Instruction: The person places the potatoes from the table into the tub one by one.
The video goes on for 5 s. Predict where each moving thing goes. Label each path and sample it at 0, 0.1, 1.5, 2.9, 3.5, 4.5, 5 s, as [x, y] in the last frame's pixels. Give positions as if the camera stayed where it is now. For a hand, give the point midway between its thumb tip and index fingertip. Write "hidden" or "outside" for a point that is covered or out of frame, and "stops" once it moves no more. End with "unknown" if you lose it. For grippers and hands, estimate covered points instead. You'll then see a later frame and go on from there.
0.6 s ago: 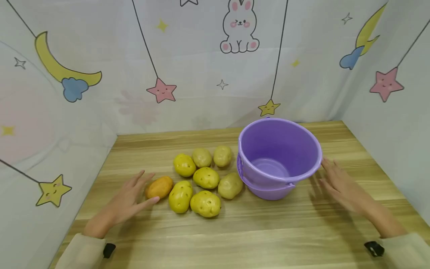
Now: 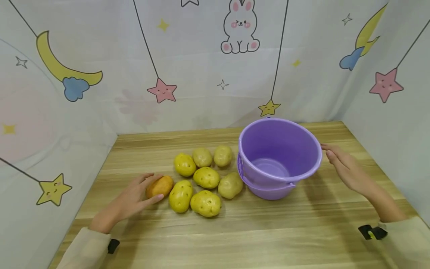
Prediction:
orange-brown potato: [159, 188] [159, 188] [161, 186] [168, 176] [178, 171] [195, 159] [200, 154]
left hand: [160, 184] [161, 183] [164, 183] [170, 174] [179, 169] [197, 157] [202, 153]
right hand: [317, 148] [317, 146] [301, 128] stops

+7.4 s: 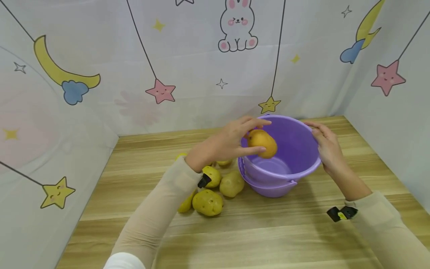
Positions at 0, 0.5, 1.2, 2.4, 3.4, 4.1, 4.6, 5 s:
orange-brown potato: [262, 143] [277, 168] stops
left hand: [263, 138] [259, 137] [243, 139] [214, 161] [211, 191] [211, 202] [212, 204] [211, 206]

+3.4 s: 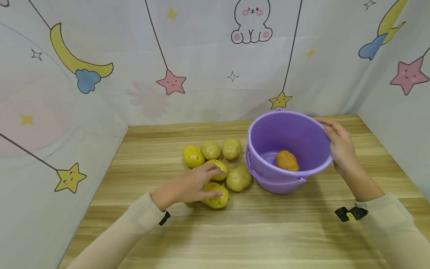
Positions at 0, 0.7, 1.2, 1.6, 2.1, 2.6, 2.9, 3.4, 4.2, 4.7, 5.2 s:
large yellow spotted potato: [214, 196] [214, 197] [215, 197] [215, 197] [215, 197] [217, 197] [217, 196] [217, 188] [220, 176] [220, 171] [221, 168]
left hand: [221, 183] [220, 194] [220, 196] [219, 198] [219, 198] [221, 197] [220, 195] [221, 187] [223, 174] [223, 170] [225, 167]

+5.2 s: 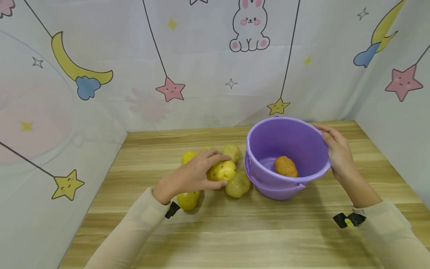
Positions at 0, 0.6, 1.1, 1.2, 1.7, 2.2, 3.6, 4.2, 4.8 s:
large yellow spotted potato: [221, 171] [222, 169] [223, 167] [223, 166] [226, 161] [229, 157] [260, 144] [270, 146] [267, 176]
left hand: [225, 171] [225, 169] [225, 166] [226, 165] [229, 161] [231, 157] [263, 144] [273, 146] [271, 150]

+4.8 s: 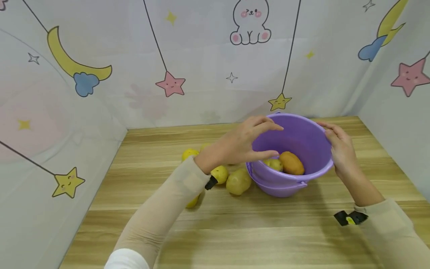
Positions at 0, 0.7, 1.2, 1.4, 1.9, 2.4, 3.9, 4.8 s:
large yellow spotted potato: [192, 200] [192, 200] [192, 200] [192, 200] [192, 200] [192, 200] [192, 200] [196, 191]
left hand: [275, 143] [257, 141] [242, 142] [236, 143] [224, 148] [212, 158] [196, 186] [198, 190]

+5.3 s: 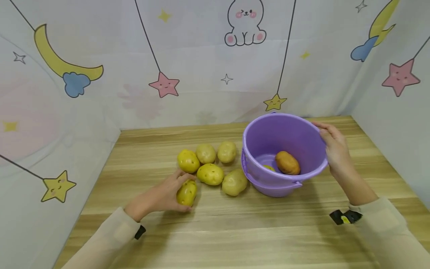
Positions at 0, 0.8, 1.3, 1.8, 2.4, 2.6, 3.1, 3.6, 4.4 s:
large yellow spotted potato: [186, 194] [187, 187] [195, 178] [205, 167] [213, 160] [217, 157] [223, 147] [240, 137] [259, 135]
left hand: [191, 192] [191, 187] [200, 176] [209, 166] [217, 159] [221, 156] [228, 147] [244, 137] [264, 135]

